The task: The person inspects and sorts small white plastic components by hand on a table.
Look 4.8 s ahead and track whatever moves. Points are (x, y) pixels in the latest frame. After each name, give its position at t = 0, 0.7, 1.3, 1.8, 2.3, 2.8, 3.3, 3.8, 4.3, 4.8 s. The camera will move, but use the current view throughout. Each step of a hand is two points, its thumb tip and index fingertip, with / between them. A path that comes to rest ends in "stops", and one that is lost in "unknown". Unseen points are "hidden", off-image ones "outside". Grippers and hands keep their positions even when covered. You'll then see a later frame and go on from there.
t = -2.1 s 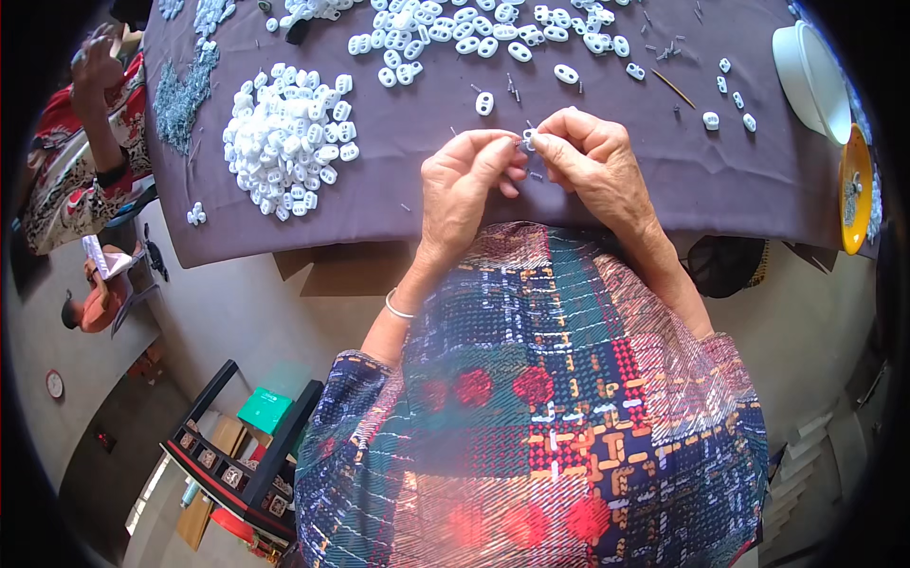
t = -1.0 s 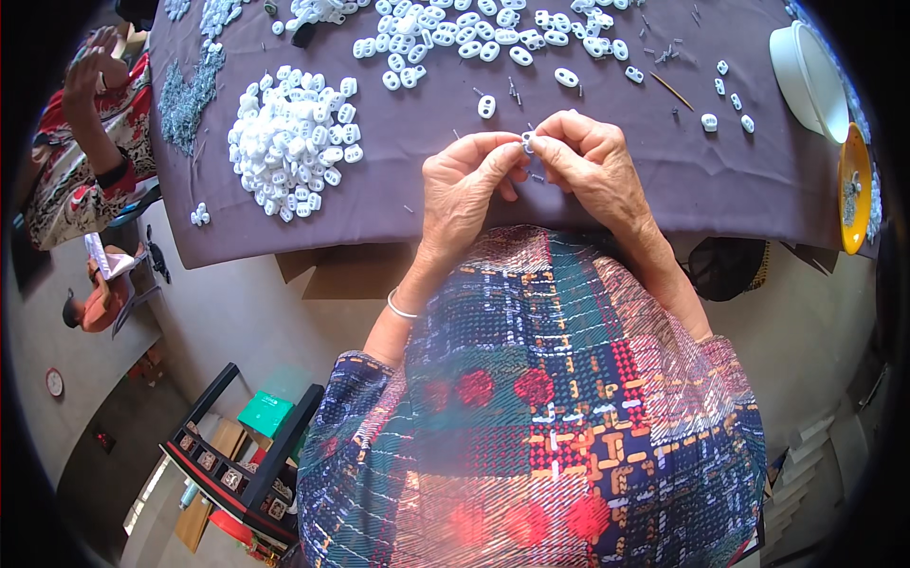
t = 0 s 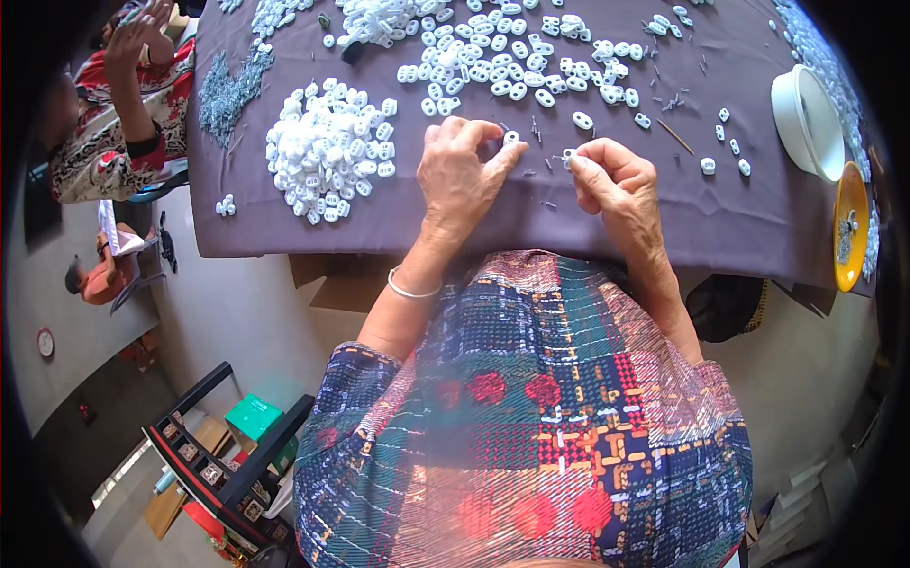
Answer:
white oval cord-lock housing: (510, 139) (526, 160) (541, 189) (551, 193) (538, 181) (543, 187) (544, 188) (545, 186) stops
small white cord-lock plunger: (569, 158) (577, 162) (567, 173) (564, 171) (568, 180) (565, 183) (559, 185) (555, 184) stops
tiny metal spring: (557, 158) (566, 161) (556, 172) (552, 172) (558, 183) (556, 186) hidden hidden hidden hidden
left hand: (507, 145)/(493, 136) (508, 155)/(516, 150) (533, 182)/(535, 164) (545, 191)/(552, 185) (523, 180)/(535, 166) (523, 182)/(535, 171) (528, 184)/(538, 177) (539, 189)/(543, 177) stops
right hand: (571, 157)/(570, 164) (582, 162)/(577, 169) (573, 172)/(571, 179) (572, 170)/(564, 179) (573, 187)/(573, 192) (569, 184)/(573, 189) (565, 186)/(566, 191) (560, 185)/(560, 190) stops

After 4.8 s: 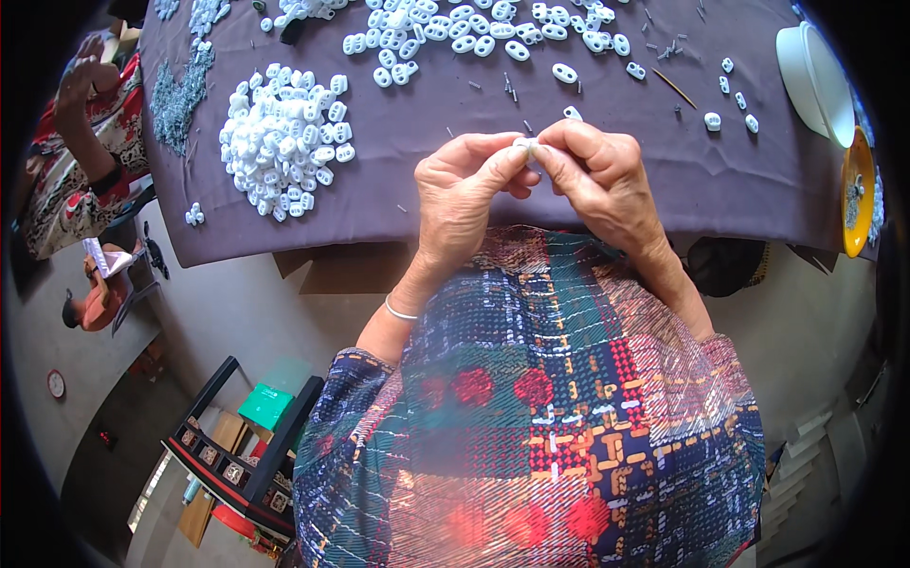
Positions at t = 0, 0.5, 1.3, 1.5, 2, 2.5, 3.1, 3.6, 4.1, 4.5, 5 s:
white oval cord-lock housing: (522, 146) (522, 138) (512, 148) (516, 148) (523, 140) (521, 144) (516, 139) (512, 136) (518, 154) (510, 176) (511, 169)
left hand: (519, 154)/(520, 139) (506, 137)/(513, 129) (499, 147)/(507, 142) (500, 146)/(506, 139) (503, 141)/(508, 134) (504, 143)/(512, 138) (502, 141)/(508, 138) (485, 133)/(502, 128) (493, 147)/(505, 151) (484, 165)/(493, 171) (487, 161)/(497, 167)
right hand: (535, 152)/(537, 156) (522, 163)/(536, 142) (517, 168)/(525, 157) (520, 163)/(530, 153) (526, 156)/(538, 140) (526, 158)/(531, 147) (519, 160)/(529, 160) (525, 148)/(523, 117) (522, 168)/(533, 160) (515, 181)/(516, 174) (518, 177)/(516, 164)

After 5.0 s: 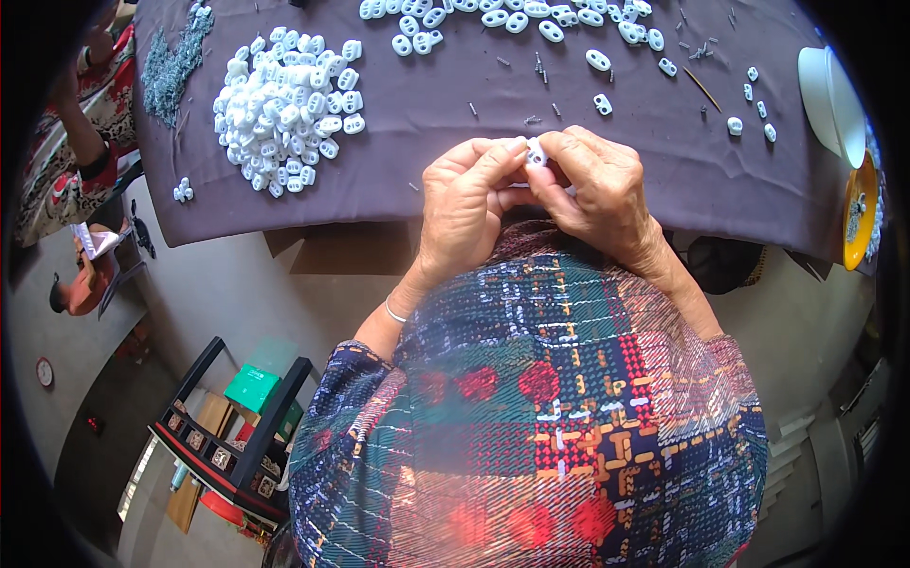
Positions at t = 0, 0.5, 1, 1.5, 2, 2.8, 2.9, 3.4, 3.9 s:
white oval cord-lock housing: (535, 152) (472, 120) hidden hidden hidden hidden hidden hidden hidden
white oval cord-lock housing: (597, 60) (597, 60) (597, 60) (591, 59) (567, 112) (519, 115) (517, 116) (518, 107) (508, 98)
left hand: (511, 142)/(519, 149) (456, 117)/(461, 114) (363, 79)/(356, 69) (471, 84)/(467, 76) (542, 116)/(542, 106) (507, 113)/(506, 108) (510, 116)/(505, 108) (498, 105)/(501, 94) (498, 101)/(492, 93)
right hand: (540, 161)/(541, 148) (602, 109)/(605, 90) (598, 77)/(609, 72) (586, 59)/(595, 48) (563, 119)/(571, 99) (605, 79)/(612, 73) (597, 76)/(609, 75) (585, 94)/(590, 87) (590, 94)/(590, 82)

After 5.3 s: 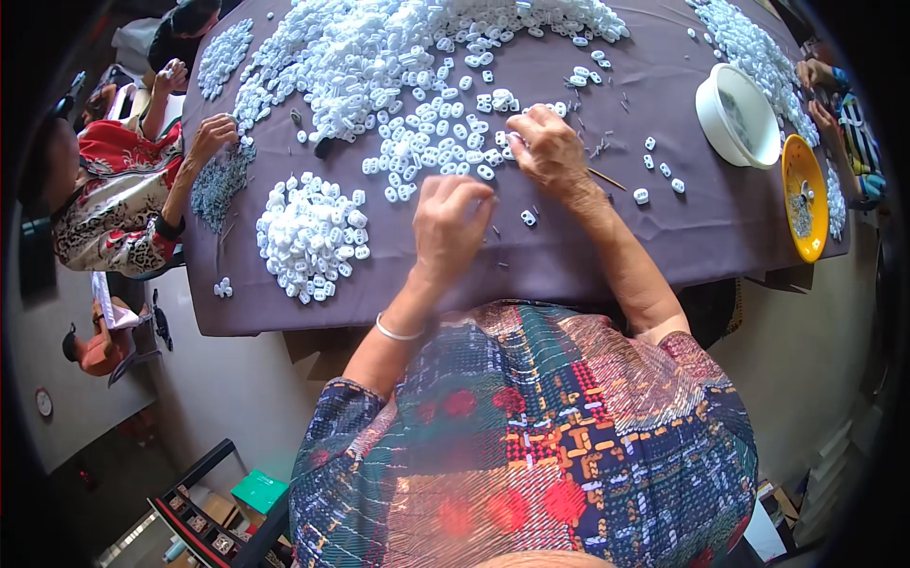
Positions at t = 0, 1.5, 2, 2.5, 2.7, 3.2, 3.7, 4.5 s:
small white cord-lock plunger: (512, 139) (546, 196) (542, 203) (533, 211) (526, 215) (519, 222) (512, 228) (497, 230)
left hand: (487, 202)/(485, 194) (478, 240)/(473, 231) (494, 230)/(488, 224) (490, 224)/(489, 212) (483, 226)/(486, 219) unknown
right hand: (514, 137)/(515, 126) (545, 195)/(542, 191) (541, 203)/(539, 196) (538, 209)/(532, 205) (533, 211)/(527, 213) (522, 221)/(518, 222) (514, 227)/(512, 230) (502, 229)/(499, 230)

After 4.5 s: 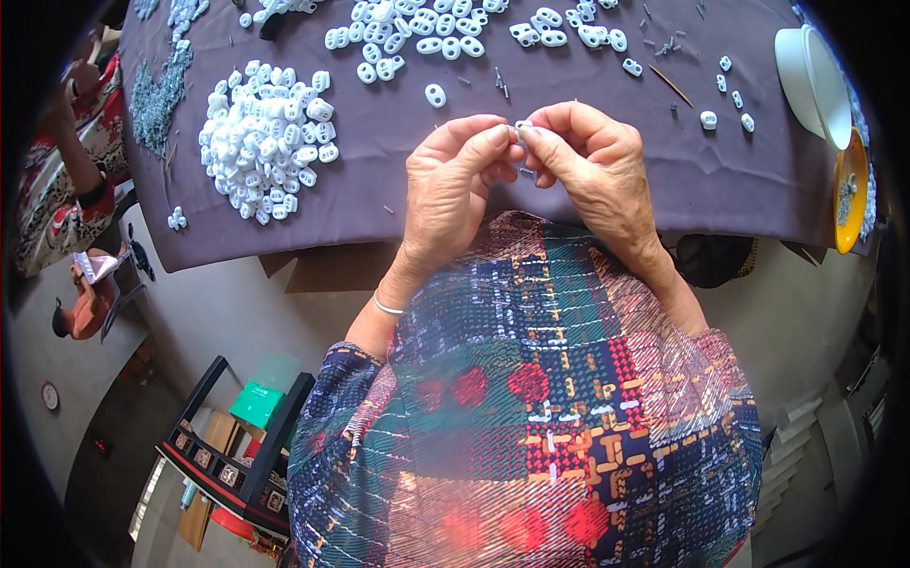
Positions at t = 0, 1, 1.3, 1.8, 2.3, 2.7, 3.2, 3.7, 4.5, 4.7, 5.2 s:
white oval cord-lock housing: (435, 95) (435, 95) (435, 95) (435, 95) (435, 95) (435, 95) (435, 95) (435, 95) (435, 95) (435, 95) (464, 103)
small white cord-lock plunger: (522, 131) (518, 133) (516, 134) (519, 133) (531, 128) (530, 142) (528, 144) (531, 137) (531, 137) (560, 114) (567, 118)
tiny metal spring: (512, 131) (510, 134) (511, 133) (514, 132) (517, 131) (523, 143) (521, 141) (519, 139) (540, 124) (546, 120) (553, 126)
left hand: (492, 131)/(499, 122) (498, 139)/(498, 125) (503, 140)/(502, 128) (506, 140)/(505, 128) (500, 138)/(505, 119) (514, 147)/(523, 146) (516, 150)/(518, 145) (501, 138)/(513, 140) (518, 142)/(513, 138) (447, 106)/(420, 99) (453, 105)/(452, 95)
right hand: (529, 130)/(524, 130) (525, 134)/(522, 135) (524, 135)/(519, 136) (528, 132)/(523, 135) (540, 126)/(534, 130) (537, 139)/(536, 145) (534, 147)/(534, 152) (539, 135)/(536, 143) (538, 137)/(535, 141) (564, 117)/(558, 120) (574, 122)/(569, 124)

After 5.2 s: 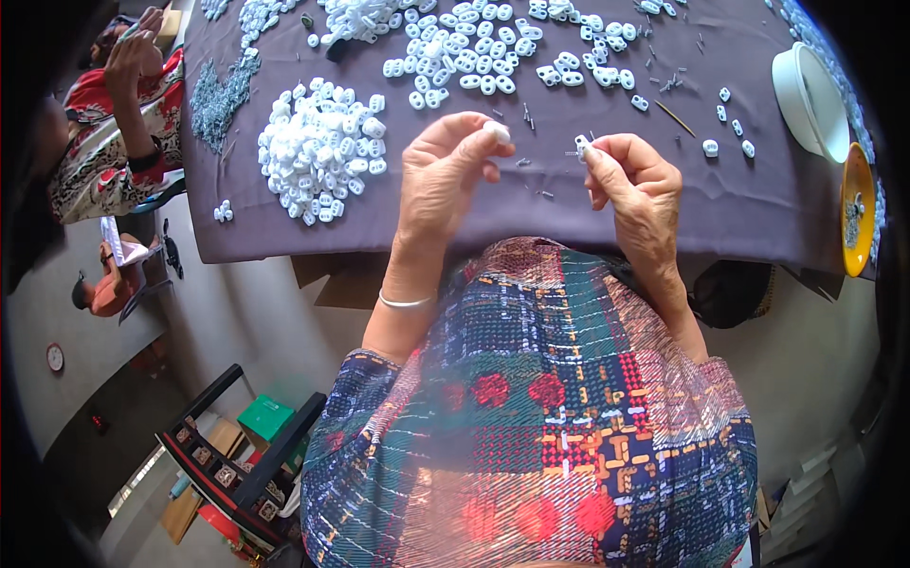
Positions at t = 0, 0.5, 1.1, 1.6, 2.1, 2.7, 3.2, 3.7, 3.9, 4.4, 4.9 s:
white oval cord-lock housing: (496, 132) (524, 168) (561, 273) (536, 185) (542, 194) (530, 187) (533, 177) (535, 181) stops
small white cord-lock plunger: (582, 146) (583, 160) (578, 162) (583, 159) (582, 157) (576, 156) (564, 166) (556, 171) (555, 172) stops
tiny metal spring: (570, 153) (570, 165) (566, 165) (570, 163) (568, 160) (564, 160) (553, 171) (546, 175) (546, 176) (547, 181) (547, 183)
left hand: (487, 133)/(486, 125) (520, 169)/(519, 150) (560, 274)/(565, 267) (523, 184)/(534, 174) (535, 196)/(541, 187) (531, 192)/(526, 174) (525, 176)/(530, 167) (521, 178)/(528, 167) (522, 179)/(528, 167) (519, 183)/(527, 173) (524, 185)/(531, 175)
right hand: (588, 149)/(584, 152) (589, 161)/(583, 161) (585, 161)/(580, 166) (589, 158)/(583, 161) (588, 158)/(582, 158) (582, 154)/(577, 159) (568, 167)/(570, 171) (561, 173)/(563, 176) (560, 175)/(562, 178) stops

